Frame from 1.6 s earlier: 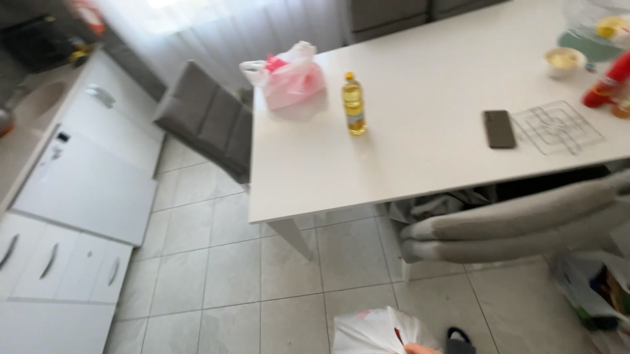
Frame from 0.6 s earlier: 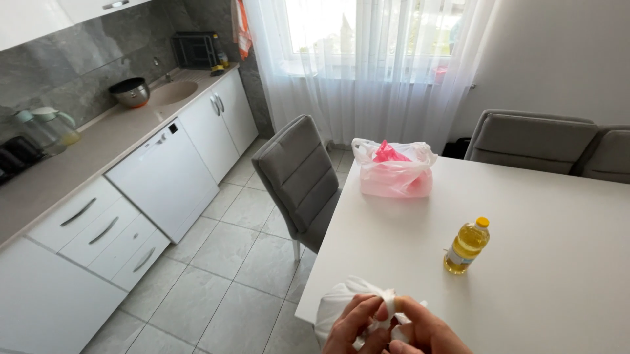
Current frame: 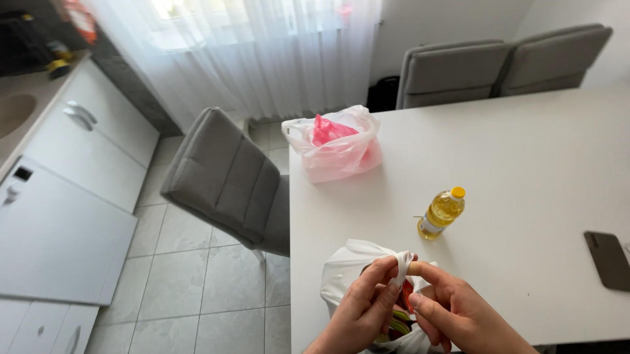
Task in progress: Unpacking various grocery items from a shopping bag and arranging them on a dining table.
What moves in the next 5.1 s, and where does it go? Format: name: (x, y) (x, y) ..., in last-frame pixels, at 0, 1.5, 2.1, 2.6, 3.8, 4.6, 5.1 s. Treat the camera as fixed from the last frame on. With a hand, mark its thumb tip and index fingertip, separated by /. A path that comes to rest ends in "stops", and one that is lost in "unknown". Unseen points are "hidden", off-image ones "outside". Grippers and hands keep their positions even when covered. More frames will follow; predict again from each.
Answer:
white plastic shopping bag: (369, 290) (379, 233) (377, 240) (380, 249) (387, 227) stops
green-backed sausage pack: hidden (353, 247) (344, 278) (373, 265) (410, 276) (435, 284) (444, 302)
yellow and red promotional tape: hidden hidden hidden hidden (412, 265) (414, 287) (421, 305)
left hand: (397, 285)/(405, 260) (329, 267)/(326, 238) (316, 274)/(317, 251) (303, 263)/(303, 243) (407, 238)/(404, 246) (411, 246)/(413, 268) (411, 265)/(419, 292)
right hand: (411, 298)/(389, 273) (393, 251)/(389, 239) (355, 284)/(339, 266) (374, 277)/(369, 265) (393, 303)/(402, 296) (433, 314)/(431, 314) (432, 334)/(440, 330)

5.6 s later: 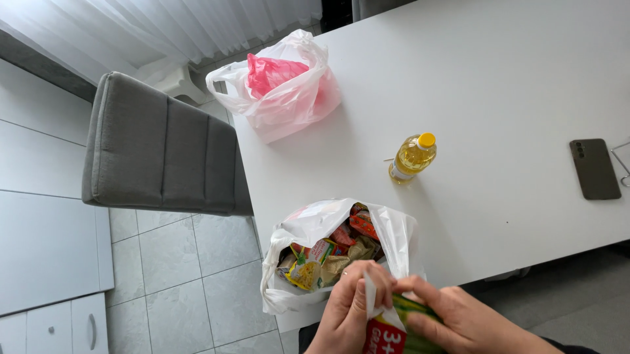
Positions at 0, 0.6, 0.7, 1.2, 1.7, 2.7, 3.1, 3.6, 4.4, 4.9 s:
green-backed sausage pack: (404, 326) (411, 264) (411, 254) (401, 255) (399, 270) (389, 285) (403, 297) (398, 292) (410, 279) (412, 286)
yellow and red promotional tape: (382, 320) (406, 260) (395, 253) (380, 252) (377, 254) (363, 262) (370, 269) (366, 261) (371, 239) (348, 246)
left hand: (361, 285)/(380, 309) (403, 262)/(406, 229) (414, 267)/(393, 227) (395, 246)/(397, 244) (395, 252)/(399, 248) (404, 267)/(409, 243) (403, 270)/(403, 252) (380, 260)/(387, 244) (393, 243)/(415, 236) (338, 226)/(354, 240)
right hand: (407, 325)/(391, 297) (398, 284)/(400, 229) (396, 275)/(405, 221) (393, 268)/(390, 231) (393, 265)/(390, 239) (387, 293)/(372, 256) (388, 298)/(374, 276) (394, 298)/(368, 262) (392, 278)/(391, 246) (405, 292)/(403, 266)

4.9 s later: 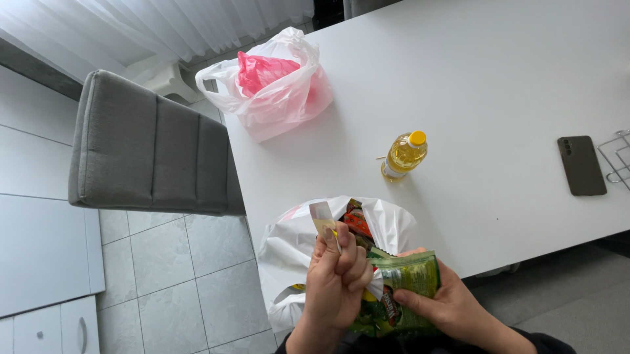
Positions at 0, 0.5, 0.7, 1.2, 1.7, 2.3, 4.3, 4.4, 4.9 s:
white plastic shopping bag: (330, 246) (330, 246) (330, 246) (330, 246) (330, 246) (330, 246) (330, 246) (330, 246) (299, 278)
green-backed sausage pack: (404, 290) (430, 304) (489, 285) (478, 212) (449, 194) stops
green-backed sausage pack: hidden (396, 303) (433, 290) (451, 219) (427, 224) (440, 231) stops
yellow and red promotional tape: (340, 251) (327, 254) (143, 240) (253, 231) (304, 239) (443, 256) (366, 268) (394, 248) (503, 168)
left hand: (329, 231)/(345, 245) (304, 242)/(322, 262) (159, 242)/(160, 260) (226, 214)/(248, 219) (288, 222)/(323, 203) (431, 245)/(445, 227) (341, 232)/(394, 195) (320, 218)/(373, 187) (301, 257)/(317, 245)
right hand: (398, 296)/(395, 269) (428, 310)/(428, 279) (484, 296)/(490, 265) (474, 203)/(482, 197) (418, 232)/(418, 210) (450, 210)/(404, 203) (363, 257)/(347, 220) (338, 240)/(334, 235) (523, 154)/(506, 151)

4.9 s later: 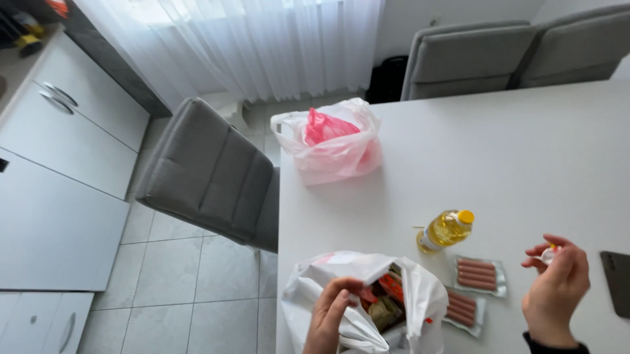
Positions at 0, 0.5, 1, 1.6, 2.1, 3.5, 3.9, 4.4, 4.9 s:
white plastic shopping bag: (364, 303) (367, 309) (366, 306) (374, 311) stops
yellow and red promotional tape: (550, 255) (469, 206) stops
olive-gold food pouch: (385, 314) (385, 314) (385, 314) (385, 314) (353, 351) (395, 217) stops
left hand: (347, 292)/(362, 285) (355, 333)/(356, 323) (302, 322)/(296, 288) (313, 336)/(316, 305) (318, 347)/(318, 316) (324, 331)/(324, 308) (332, 330)/(330, 305) (333, 337)/(330, 310) (322, 335)/(321, 304)
right hand: (565, 250)/(547, 243) (545, 228)/(530, 220) (386, 323)/(390, 327) (394, 307)/(392, 276) outside/(347, 340) (389, 302)/(378, 303) (394, 312)/(384, 299) (394, 313)/(382, 305) (402, 333)/(380, 319)

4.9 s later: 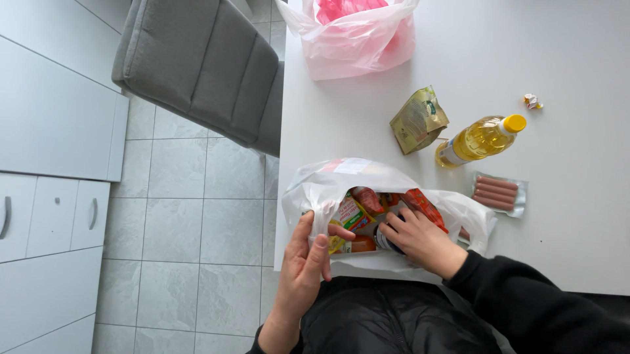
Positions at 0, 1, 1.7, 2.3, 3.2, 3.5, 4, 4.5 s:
white plastic shopping bag: (382, 218) (392, 210) (390, 203) (363, 197) (367, 207) (369, 207) (373, 211) (375, 212)
jar with dark blue lid: (394, 232) (508, 197) (465, 172) (474, 168) stops
orange bottle with white cap: (359, 245) (359, 245) (359, 245) (359, 245) (362, 250) (366, 251) (379, 253) (490, 195)
left hand: (322, 238)/(323, 206) (283, 216)/(318, 200) (300, 207)/(329, 186) (303, 224)/(336, 193) (298, 233)/(335, 206) (296, 235)/(331, 208) (299, 225)/(330, 198) (305, 221)/(338, 195)
right hand: (406, 241)/(385, 227) (498, 215)/(527, 180) (451, 183)/(482, 158) (405, 213)/(389, 212) (365, 258)/(368, 241) (369, 260)/(368, 239) (381, 268)/(377, 240) (484, 215)/(503, 183)

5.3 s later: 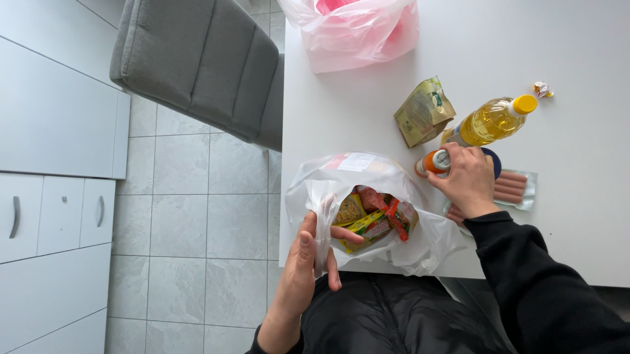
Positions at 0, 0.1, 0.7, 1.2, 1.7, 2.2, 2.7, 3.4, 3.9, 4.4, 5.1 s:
white plastic shopping bag: (366, 214) (366, 213) (360, 210) (351, 204) (357, 207) (373, 209) (378, 209) (367, 210) (352, 214) (354, 211) (374, 205)
small round orange tin: hidden hidden hidden hidden hidden (462, 201) (437, 197) (437, 185) stops
dark sauce bottle with yellow label: hidden hidden hidden hidden hidden hidden (330, 215) hidden hidden (319, 231) (471, 198)
left hand: (304, 231)/(336, 203) (304, 231)/(334, 200) (308, 220)/(330, 186) (308, 226)/(332, 191) (306, 222)/(331, 188) (301, 214)/(326, 183) (298, 214)/(331, 194) (294, 224)/(331, 200) (282, 243)/(323, 203) (270, 235)/(317, 200) (276, 210)/(321, 186)
right hand: (429, 173)/(444, 150) (427, 171)/(445, 150) (367, 214)/(358, 215) (335, 202)/(339, 211) (343, 218)/(329, 207) (450, 206)/(469, 185) (432, 208)/(436, 183) (392, 216)/(384, 219) (324, 221)/(318, 225) (317, 228)/(311, 216) (461, 218)/(470, 183)

